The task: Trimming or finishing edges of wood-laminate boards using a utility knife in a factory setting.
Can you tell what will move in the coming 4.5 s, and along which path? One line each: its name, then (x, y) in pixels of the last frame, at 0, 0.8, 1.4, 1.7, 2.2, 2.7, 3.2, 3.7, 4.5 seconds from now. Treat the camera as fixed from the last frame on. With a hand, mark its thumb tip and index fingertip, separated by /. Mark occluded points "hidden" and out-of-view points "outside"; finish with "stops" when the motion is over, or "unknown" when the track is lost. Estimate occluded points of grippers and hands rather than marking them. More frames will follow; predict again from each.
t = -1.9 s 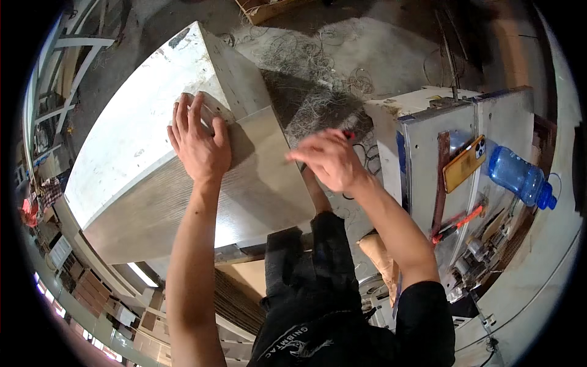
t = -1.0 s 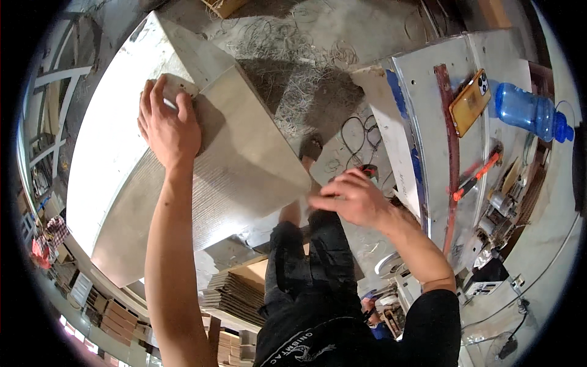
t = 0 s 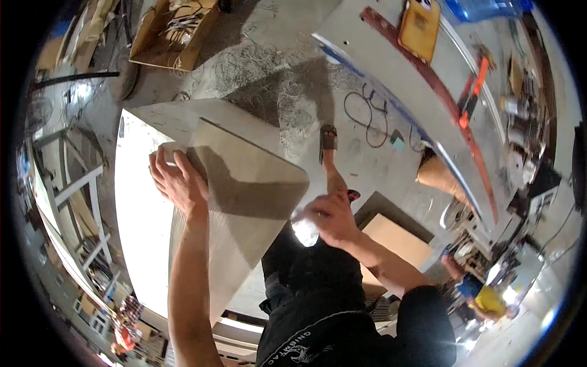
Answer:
left hand: (178, 151)/(159, 147) (183, 142)/(168, 131) (191, 141)/(168, 130) (199, 223)/(182, 202) (186, 277)/(170, 267) unknown
right hand: (303, 209)/(308, 212) (312, 189)/(304, 176) (279, 243)/(271, 239) (307, 199)/(301, 190) (247, 283)/(237, 281) (260, 266)/(255, 260) (229, 310)/(224, 308) (232, 310)/(227, 307) (219, 333)/(215, 333)

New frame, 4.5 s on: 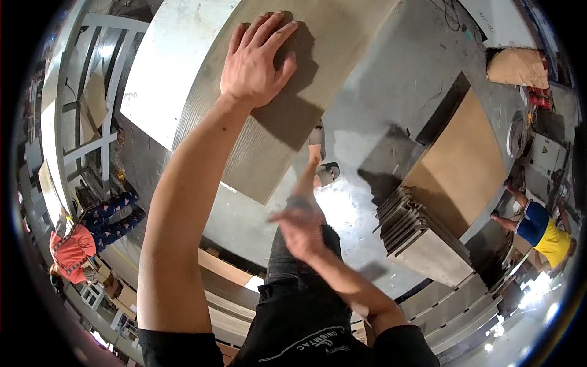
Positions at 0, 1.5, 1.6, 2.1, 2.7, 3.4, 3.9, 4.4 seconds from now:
long wood-grain laminate board: (293, 64) (293, 64) (293, 64) (293, 64) (293, 64) (293, 64) outside (308, 15)
red and black utility knife: hidden (288, 242) (297, 247) (379, 253) (399, 148) (431, 26) outside hidden
left hand: (289, 53)/(294, 22) (282, 51)/(289, 23) (283, 50)/(292, 22) (279, 61)/(280, 32) (424, 117)/(414, 105) (306, 139)/(299, 145) (240, 166)/(241, 171) (234, 160)/(252, 169)
right hand: (286, 218)/(276, 213) (266, 207)/(260, 206) (279, 209)/(275, 211) (391, 213)/(389, 208) (392, 116)/(396, 100) (426, 8)/(415, 15) outside unknown

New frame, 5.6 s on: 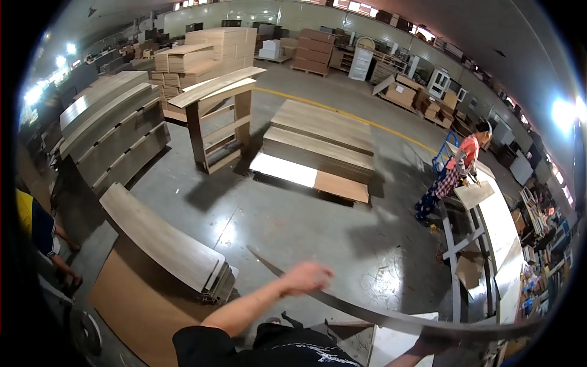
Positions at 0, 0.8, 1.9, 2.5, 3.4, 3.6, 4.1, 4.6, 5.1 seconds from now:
long wood-grain laminate board: (385, 318) (327, 88) (311, 111) (335, 132) (306, 149) (305, 152) (301, 154) stops
red and black utility knife: hidden (386, 144) (359, 124) (353, 118) (329, 135) (328, 137) (331, 150) stops
left hand: (324, 282)/(328, 275) (325, 141)/(322, 150) (309, 116)/(306, 124) (317, 121)/(307, 126) (301, 130)/(296, 133) (300, 133)/(299, 138) (280, 138)/(274, 138) (269, 130)/(260, 133) (268, 129)/(261, 135)
right hand: (459, 338)/(462, 329) (383, 146)/(380, 144) (354, 131)/(358, 134) (351, 126)/(355, 125) (332, 144)/(331, 141) (331, 146)/(330, 143) (332, 154)/(336, 156) stops

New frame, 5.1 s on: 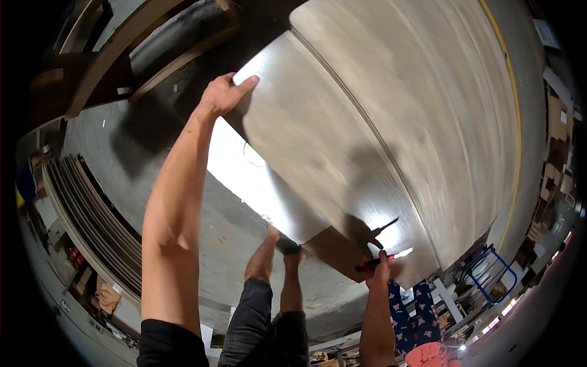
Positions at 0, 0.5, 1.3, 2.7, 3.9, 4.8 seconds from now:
long wood-grain laminate board: (339, 156) (343, 163) (362, 209) (346, 212) (326, 157) (311, 157)
red and black utility knife: (381, 261) (374, 260) (358, 226) stops
left hand: (259, 78)/(235, 75) (258, 75)/(241, 75) (270, 156)/(253, 143) (287, 173)/(274, 172) (318, 198)/(298, 196) (250, 75)/(237, 68)
right hand: (383, 251)/(378, 251) (371, 250)/(376, 245) (371, 256)/(383, 250) (411, 270)/(416, 271) (347, 103)/(362, 71) (342, 111)/(354, 79)

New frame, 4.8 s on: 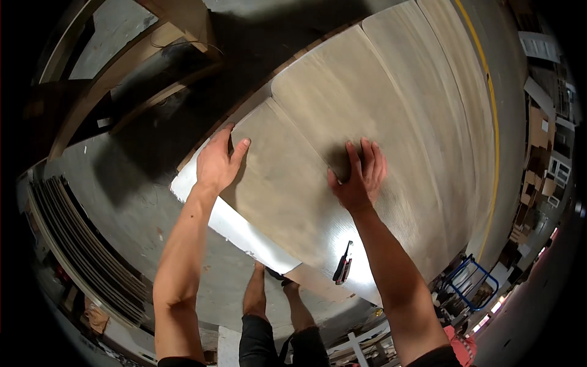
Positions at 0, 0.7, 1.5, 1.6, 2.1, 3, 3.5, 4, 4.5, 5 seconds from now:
red and black utility knife: (343, 265) (343, 265) (343, 265) (343, 265) (343, 265) (348, 256) (360, 253) (214, 282) (252, 351) (215, 351)
left hand: (248, 138)/(233, 125) (237, 126)/(235, 128) (207, 148)/(194, 132) (177, 174)/(173, 164) (211, 173)/(231, 164) (346, 265)/(355, 255) (354, 266)/(364, 250) (209, 309)/(206, 303) (257, 358)/(250, 354) (216, 356)/(212, 354)
right hand: (335, 171)/(350, 143) (334, 171)/(350, 143) (337, 172)/(355, 143) (338, 171)/(356, 142) (340, 171)/(358, 143) (334, 168)/(351, 139) (354, 160)/(373, 131) (331, 303)/(332, 299) (322, 336)/(321, 329) (251, 342)/(252, 336)

